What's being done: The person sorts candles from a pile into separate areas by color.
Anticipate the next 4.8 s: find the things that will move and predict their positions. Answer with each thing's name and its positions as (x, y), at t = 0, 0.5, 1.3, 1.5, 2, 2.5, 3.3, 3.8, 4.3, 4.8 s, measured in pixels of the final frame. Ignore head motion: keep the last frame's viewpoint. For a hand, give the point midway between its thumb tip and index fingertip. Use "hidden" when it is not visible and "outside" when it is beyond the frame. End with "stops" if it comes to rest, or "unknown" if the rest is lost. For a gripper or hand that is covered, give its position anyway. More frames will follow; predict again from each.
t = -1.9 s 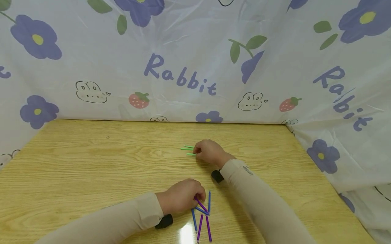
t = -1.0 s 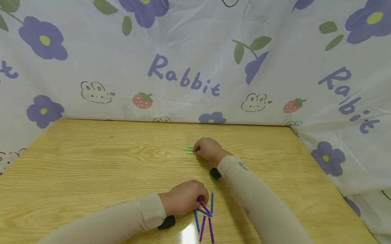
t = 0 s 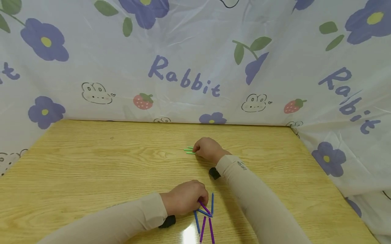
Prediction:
purple candle: (204, 207) (204, 207) (204, 206) (204, 206) (205, 206) (204, 206) (205, 207) (205, 207) (203, 202) (199, 192)
left hand: (196, 203) (196, 204) (196, 205) (196, 205) (196, 205) (196, 205) (196, 205) (196, 205) (194, 200) (191, 191)
right hand: (190, 152) (190, 150) (198, 156) (202, 161) (206, 174) (208, 188) (210, 213) (210, 221) (206, 225) (205, 225)

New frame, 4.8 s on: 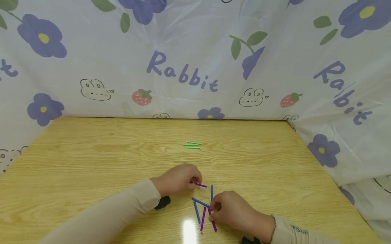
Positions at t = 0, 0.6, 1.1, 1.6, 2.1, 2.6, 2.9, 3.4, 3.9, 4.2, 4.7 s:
purple candle: (199, 185) (186, 176) (174, 171) (163, 163) (154, 161) (149, 162) (148, 163) (151, 163) (155, 163) stops
left hand: (191, 184) (179, 175) (168, 170) (157, 164) (148, 162) (143, 164) (143, 165) (147, 164) stops

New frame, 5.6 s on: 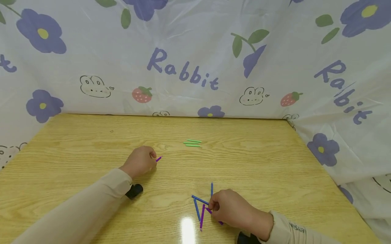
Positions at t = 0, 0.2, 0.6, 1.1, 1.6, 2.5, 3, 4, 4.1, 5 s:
purple candle: (214, 216) (214, 216) (214, 216) (214, 216) (214, 216) (215, 216) (215, 216) (218, 211) (220, 209) (209, 177)
left hand: (151, 160) (152, 159) (159, 158) (172, 163) (186, 180) (197, 203) (198, 207) (199, 215) (198, 215) (196, 213)
right hand: (207, 212) (207, 212) (206, 212) (206, 213) (206, 213) (206, 212) (206, 213) (210, 209) (211, 206) (202, 174)

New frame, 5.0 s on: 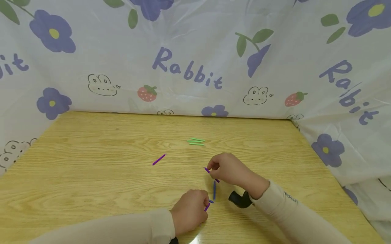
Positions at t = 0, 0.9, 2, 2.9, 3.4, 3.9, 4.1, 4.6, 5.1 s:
purple candle: (212, 175) (194, 159) (177, 155) (172, 153) stops
right hand: (205, 171) (187, 157) (172, 153) (171, 152) (170, 152) (165, 154) (164, 153) (167, 149) (175, 147)

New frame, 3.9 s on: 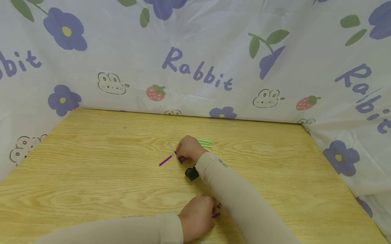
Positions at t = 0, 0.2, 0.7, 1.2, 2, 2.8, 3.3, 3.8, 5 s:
purple candle: (214, 216) (215, 216) (215, 216) (215, 214) (214, 213) (213, 212) (213, 207) (209, 195) (184, 169)
left hand: (205, 217) (206, 217) (207, 217) (206, 215) (205, 214) (206, 213) (206, 209) (202, 198) (179, 167)
right hand: (172, 155) (171, 154) (174, 150) (182, 148) (195, 157) (210, 174) (215, 182) (217, 187) (216, 189)

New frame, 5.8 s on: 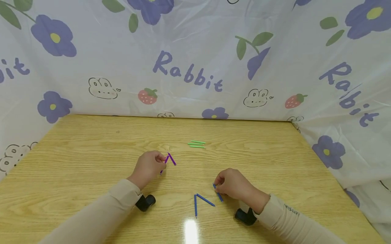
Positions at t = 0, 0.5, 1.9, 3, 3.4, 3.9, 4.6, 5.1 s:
left hand: (161, 163) (159, 162) (160, 163) (159, 161) (158, 160) (158, 152) (171, 153) (182, 172)

